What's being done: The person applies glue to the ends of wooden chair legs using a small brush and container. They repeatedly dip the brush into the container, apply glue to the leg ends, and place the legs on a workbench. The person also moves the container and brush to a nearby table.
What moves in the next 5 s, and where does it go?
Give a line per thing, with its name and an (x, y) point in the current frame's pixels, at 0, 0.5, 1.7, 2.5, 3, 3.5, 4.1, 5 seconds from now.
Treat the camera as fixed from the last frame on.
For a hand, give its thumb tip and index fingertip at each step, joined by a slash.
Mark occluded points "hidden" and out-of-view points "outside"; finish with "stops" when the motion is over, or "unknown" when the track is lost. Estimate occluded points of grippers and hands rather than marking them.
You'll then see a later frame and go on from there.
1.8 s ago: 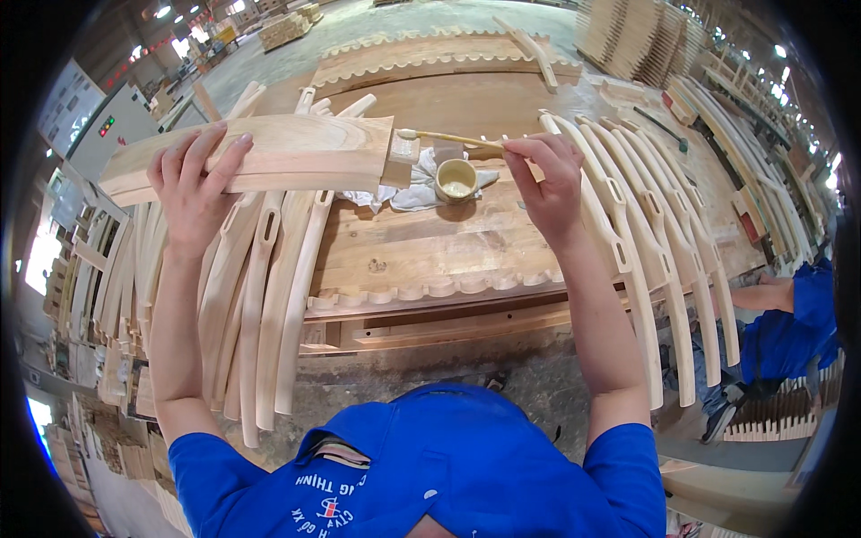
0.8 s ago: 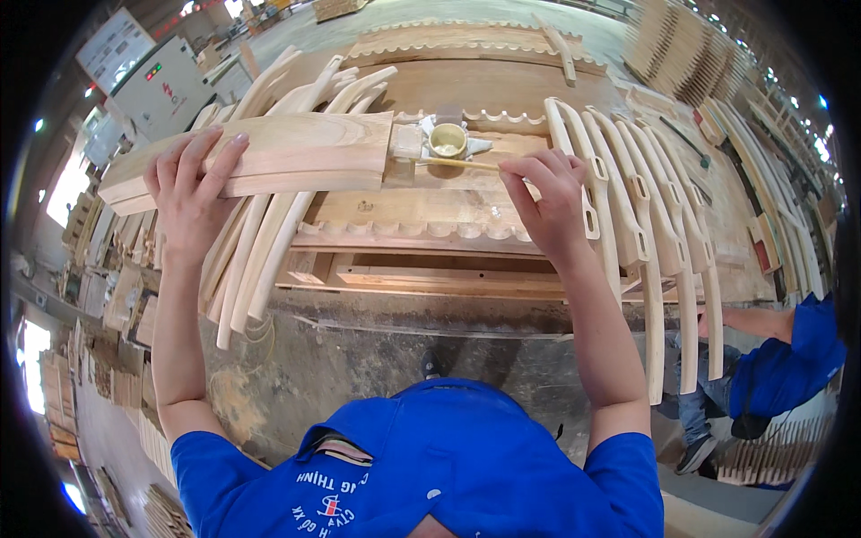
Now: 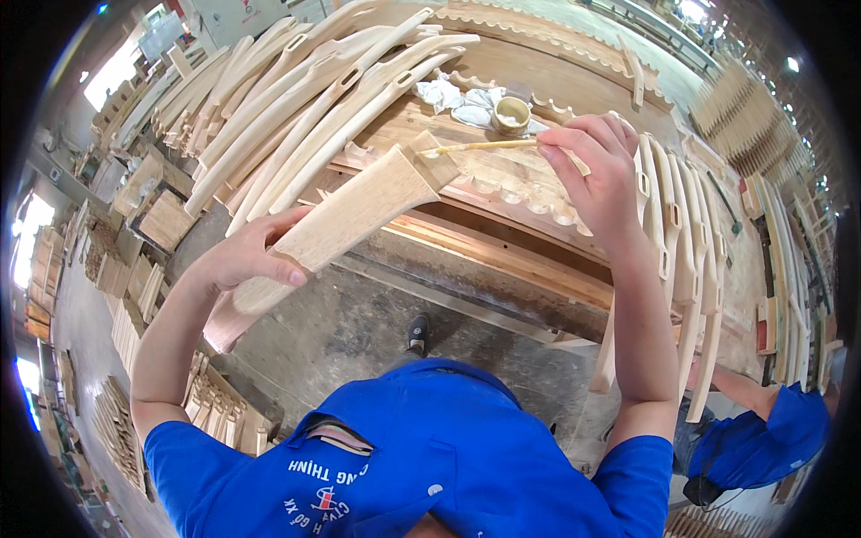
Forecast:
thin glue brush: (484, 145) (483, 205) (530, 100) (528, 134) (478, 120) (473, 173) (491, 217) (526, 263)
pair of tenoned wooden chair pieces: (334, 229) (333, 256) (316, 262) (318, 241) (321, 250) (339, 268) (346, 292) (364, 307)
left hand: (306, 286)/(322, 214) (297, 298)/(324, 249) (287, 266)/(313, 265) (285, 232)/(310, 245) (290, 230)/(322, 255) (308, 260)/(342, 270) (314, 291)/(343, 292) (342, 312)/(365, 305)
right hand: (547, 149)/(549, 143) (548, 187)/(548, 186) (551, 109)/(548, 111) (544, 153)/(547, 154) (517, 132)/(517, 131) (509, 157)/(524, 157) (532, 202)/(546, 200) (577, 263)/(590, 263)

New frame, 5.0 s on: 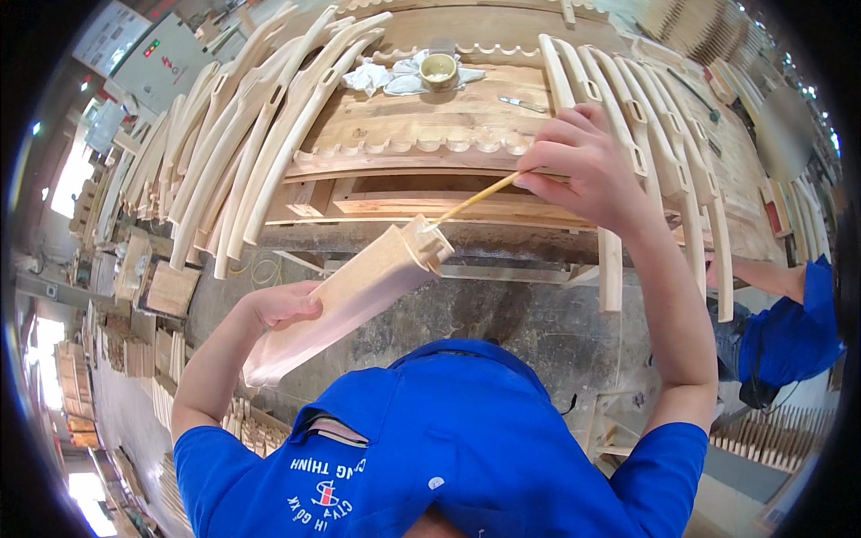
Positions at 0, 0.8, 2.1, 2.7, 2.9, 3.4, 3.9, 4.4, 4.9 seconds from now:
thin glue brush: (476, 199) (485, 270) (740, 177) (736, 157) (734, 151) (654, 143) (503, 153) (533, 176) (503, 164)
pair of tenoned wooden chair pieces: (347, 296) (352, 297) (721, 195) hidden hidden hidden hidden hidden hidden
left hand: (322, 305)/(353, 295) (333, 295)/(359, 293) (495, 83)/(494, 74) (310, 288)/(316, 271) (323, 252)/(329, 244) (294, 278)/(303, 281) (340, 127)/(343, 128) (413, 57)/(415, 61) (440, 47)/(435, 47)
right hand: (529, 181)/(543, 177) (559, 260)/(554, 262) (724, 190)/(724, 195) (716, 175)/(715, 165) (722, 153)/(723, 152) (625, 167)/(619, 170) (517, 179)/(514, 176) (544, 210)/(549, 206) (516, 204)/(521, 202)

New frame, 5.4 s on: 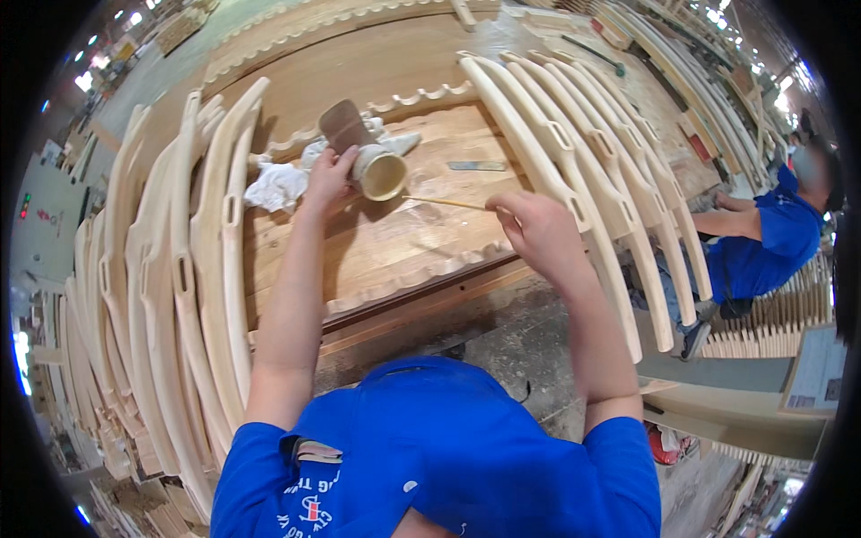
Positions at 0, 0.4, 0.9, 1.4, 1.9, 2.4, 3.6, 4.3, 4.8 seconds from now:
thin glue brush: (447, 203) (413, 185) (413, 187) (415, 193) (420, 190) (411, 183) (432, 159) (413, 160) (416, 166)
pair of tenoned wooden chair pieces: (70, 376) (70, 376) (70, 376) (70, 376) (70, 376) (70, 376) (70, 376) (72, 348) (71, 361)
small glue cup: (379, 172) (379, 176) (379, 174) (384, 171) (386, 169) (378, 166) (363, 165) stops
left hand: (357, 145)/(356, 150) (360, 148)/(362, 150) (359, 147)/(361, 150) (361, 143)/(363, 139) (361, 143)/(364, 136) (350, 145)/(353, 144) (98, 416)/(91, 413) (80, 391)/(64, 389) (67, 387)/(79, 391)
right hand: (503, 213)/(494, 205) (454, 177)/(444, 176) (454, 183)/(446, 183) (453, 205)/(448, 201) (456, 201)/(452, 196) (448, 204)/(443, 204) (448, 166)/(449, 166) (435, 186)/(437, 185) (431, 185)/(434, 185)

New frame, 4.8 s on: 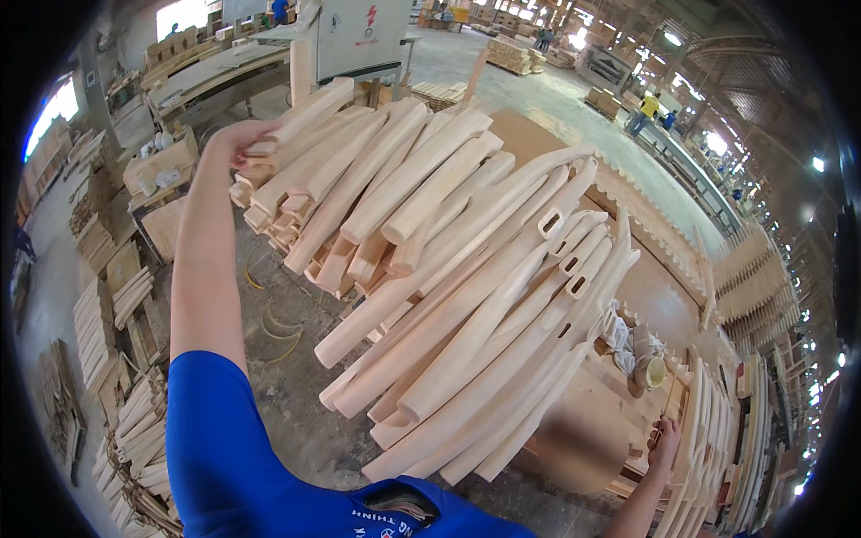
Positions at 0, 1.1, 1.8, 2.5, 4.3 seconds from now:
thin glue brush: (669, 398) (655, 412) (673, 493) outside outside
pair of tenoned wooden chair pieces: (299, 121) (317, 114) (560, 373) (604, 489) (591, 487)
left hand: (283, 122)/(276, 143) (293, 128)/(283, 119) (606, 361)/(573, 309) (634, 481)/(595, 456) (614, 479)/(603, 447)
right hand: (666, 413)/(665, 413) (651, 425)/(648, 423) (664, 519)/(662, 514) outside outside

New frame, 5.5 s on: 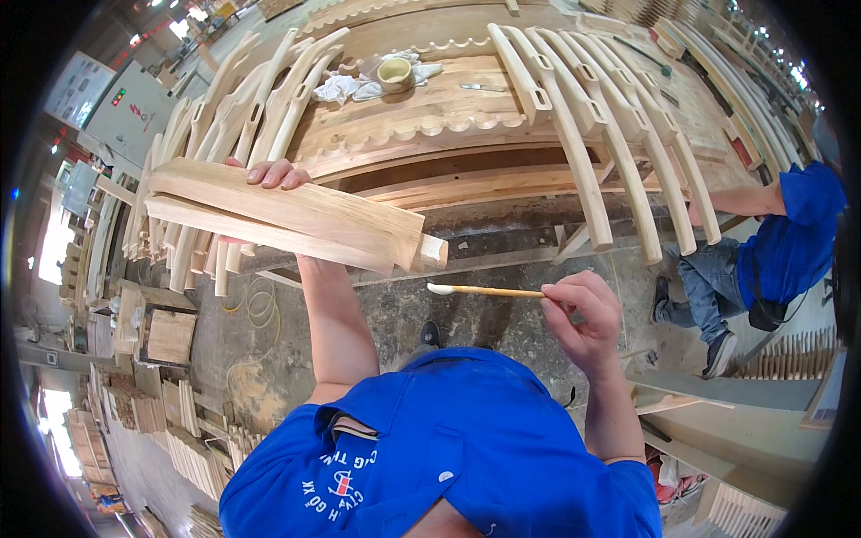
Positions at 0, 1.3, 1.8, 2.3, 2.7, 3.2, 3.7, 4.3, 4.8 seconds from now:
thin glue brush: (487, 291) (563, 182) (478, 200) (486, 231) (480, 211) (464, 220) (461, 197) (421, 111) (412, 67)
pair of tenoned wooden chair pieces: (296, 215) (270, 174) (261, 203) (265, 200) (266, 195) (260, 199) (260, 182) (255, 104) (246, 59)
left hand: (219, 245)/(231, 158) (240, 197)/(229, 150) (238, 206)/(263, 196) (234, 200)/(265, 187) (228, 196)/(248, 186) (225, 204)/(237, 186) (228, 189)/(241, 167) (227, 116)/(251, 87) (220, 76)/(230, 42)
right hand: (546, 300)/(548, 293) (609, 227)/(609, 213) (539, 216)/(539, 207) (552, 240)/(554, 231) (539, 224)/(541, 219) (520, 233)/(524, 228) (526, 216)/(521, 207) (473, 119)/(466, 108) (438, 63)/(435, 65)

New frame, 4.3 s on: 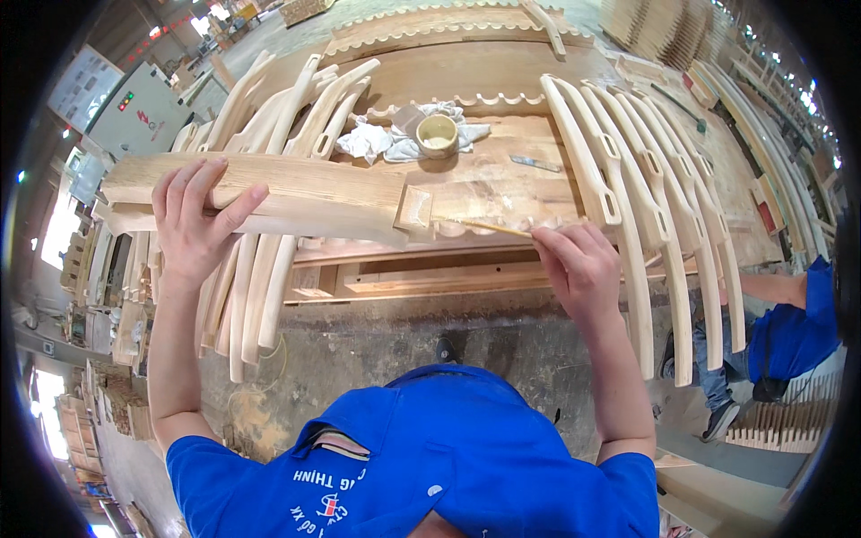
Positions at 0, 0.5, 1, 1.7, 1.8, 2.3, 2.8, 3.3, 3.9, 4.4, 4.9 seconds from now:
thin glue brush: (484, 226) (458, 129) (453, 137) (454, 142) (455, 142) (464, 151) (467, 150) (412, 129) (401, 142) (418, 200) (484, 254)
pair of tenoned wooden chair pieces: (269, 196) (255, 109) (249, 119) (243, 123) (245, 120) (245, 106) (249, 109) (263, 152) (257, 181) (254, 246) (272, 317)
left hand: (233, 201)/(263, 181) (223, 127)/(233, 89) (217, 132)/(231, 99) (205, 136)/(220, 105) (209, 137)/(223, 102) (215, 125)/(228, 86) (222, 154)/(249, 82) (220, 178)/(255, 143) (215, 205)/(253, 169) (208, 286)/(242, 227) (220, 386)/(249, 312)
right hand: (545, 246)/(541, 233) (490, 128)/(486, 129) (482, 121)/(480, 124) (488, 128)/(484, 131) (486, 130)/(483, 133) (494, 161)/(494, 161) (497, 163)/(498, 162) (466, 129)/(470, 129) (457, 144)/(460, 136) (484, 192)/(490, 189) (563, 240)/(571, 237)

